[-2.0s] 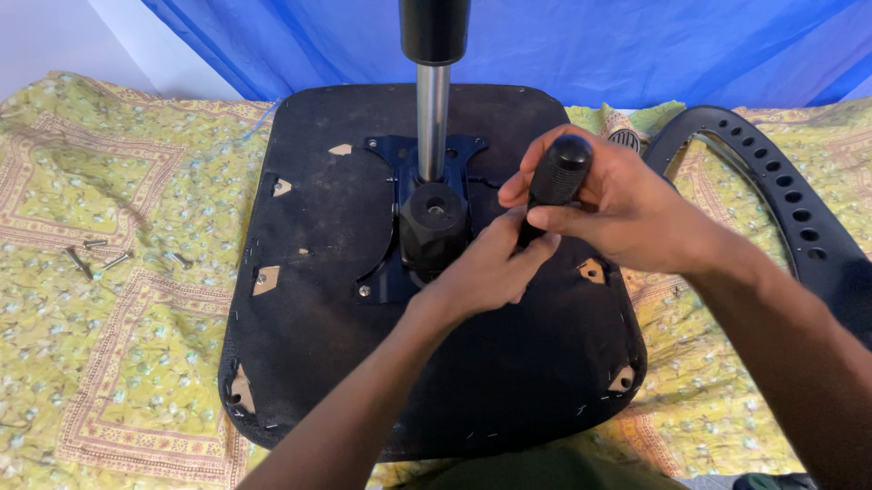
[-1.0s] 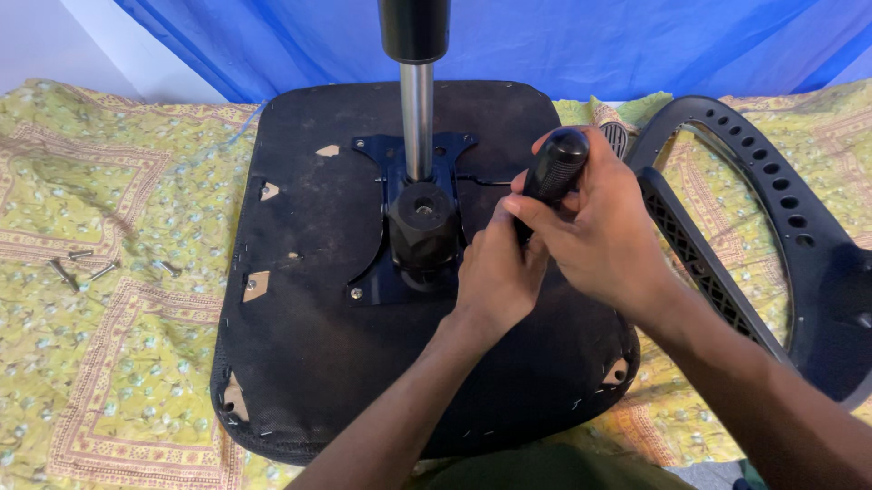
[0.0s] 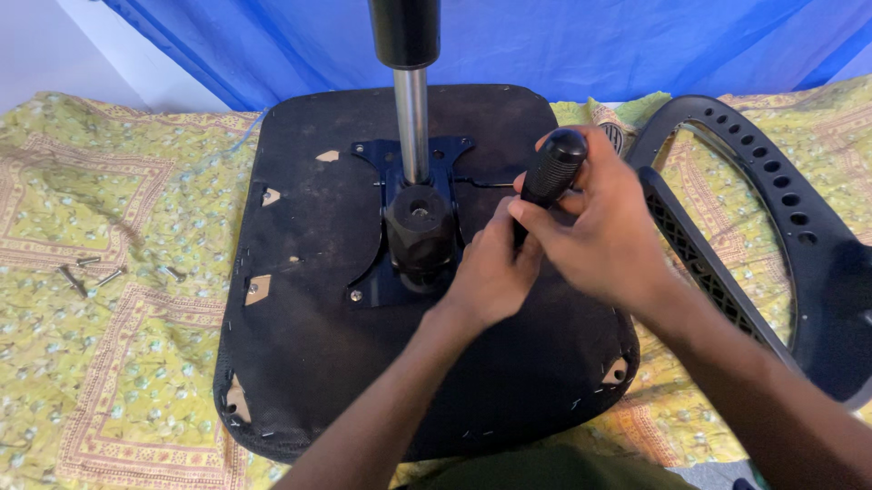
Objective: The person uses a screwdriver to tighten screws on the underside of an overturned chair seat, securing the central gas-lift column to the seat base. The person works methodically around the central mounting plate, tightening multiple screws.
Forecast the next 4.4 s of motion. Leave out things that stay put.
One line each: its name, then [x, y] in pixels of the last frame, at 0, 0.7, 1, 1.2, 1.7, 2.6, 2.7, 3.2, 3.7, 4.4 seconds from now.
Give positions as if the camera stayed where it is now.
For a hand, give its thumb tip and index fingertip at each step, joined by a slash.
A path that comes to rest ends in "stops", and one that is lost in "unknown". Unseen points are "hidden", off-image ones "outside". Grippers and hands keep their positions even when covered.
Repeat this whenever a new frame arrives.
black-handled screwdriver: [542, 186] [536, 184] [538, 185] [536, 180] [543, 193] [533, 188] [529, 190] [532, 195] [525, 195] [538, 193]
left hand: [543, 225]/[532, 205] [538, 228]/[526, 206] [541, 228]/[536, 223] [547, 220]/[519, 199] [547, 242]/[545, 240] [545, 224]/[532, 215] [535, 233]/[518, 224] [540, 246]/[533, 247] [537, 232]/[513, 215] [544, 233]/[519, 206]
right hand: [517, 203]/[545, 147] [512, 206]/[542, 152] [527, 203]/[518, 144] [514, 197]/[531, 139] [531, 214]/[514, 161] [514, 214]/[511, 169] [510, 214]/[513, 169] [523, 232]/[500, 165] [502, 221]/[517, 167] [502, 150]/[514, 189]

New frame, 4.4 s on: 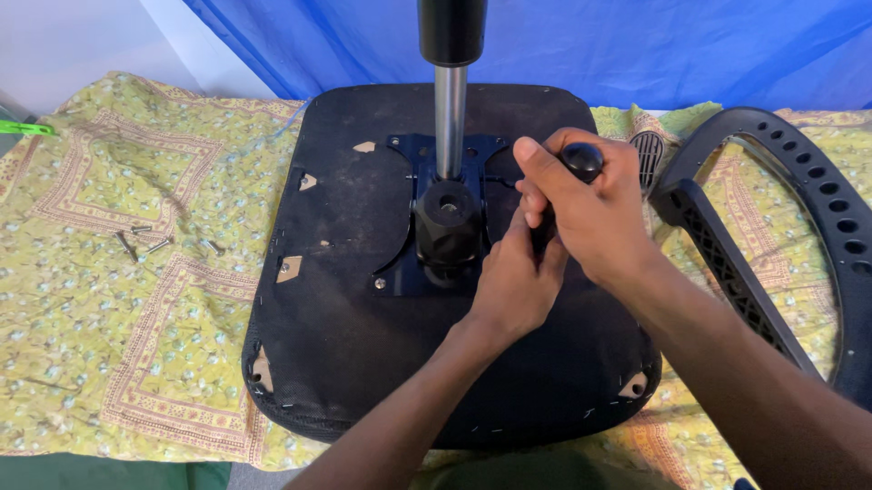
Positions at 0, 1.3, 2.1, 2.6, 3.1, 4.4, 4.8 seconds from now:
black-handled screwdriver: [560, 195] [547, 201] [538, 200] [548, 199] [527, 199] [543, 194] [546, 191]
left hand: [565, 235]/[543, 207] [563, 237]/[535, 233] [555, 233]/[529, 231] [570, 231]/[548, 213] [541, 232]/[542, 230] [561, 240]/[558, 244] [556, 230]/[541, 215]
right hand: [523, 149]/[534, 189] [509, 153]/[512, 189] [497, 164]/[506, 200] [506, 216]/[511, 203] [486, 210]/[503, 192] [520, 225]/[518, 170] [522, 221]/[521, 174]

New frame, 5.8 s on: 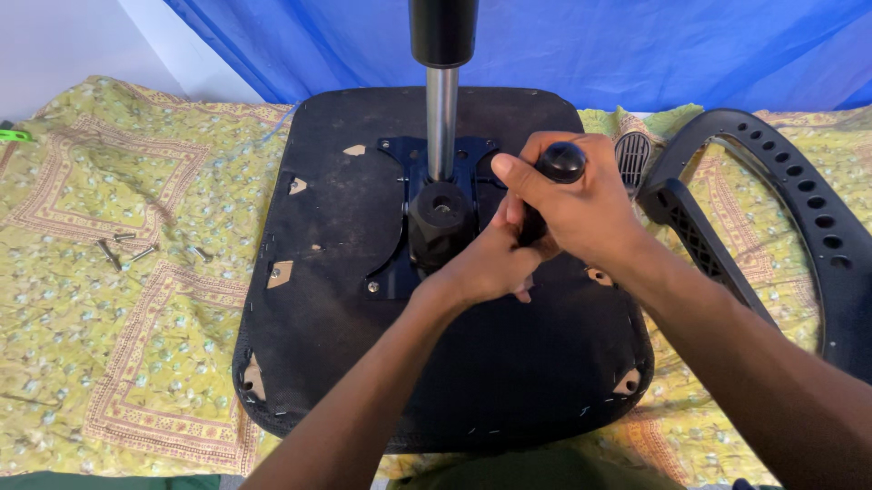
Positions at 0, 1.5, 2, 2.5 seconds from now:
black-handled screwdriver: [548, 192] [546, 195] [530, 197] [537, 189]
left hand: [560, 243]/[544, 199] [566, 244]/[535, 263] [568, 228]/[561, 200] [552, 218]/[539, 212]
right hand: [500, 166]/[517, 195] [503, 207]/[514, 225] [485, 174]/[499, 206] [498, 200]/[501, 204]

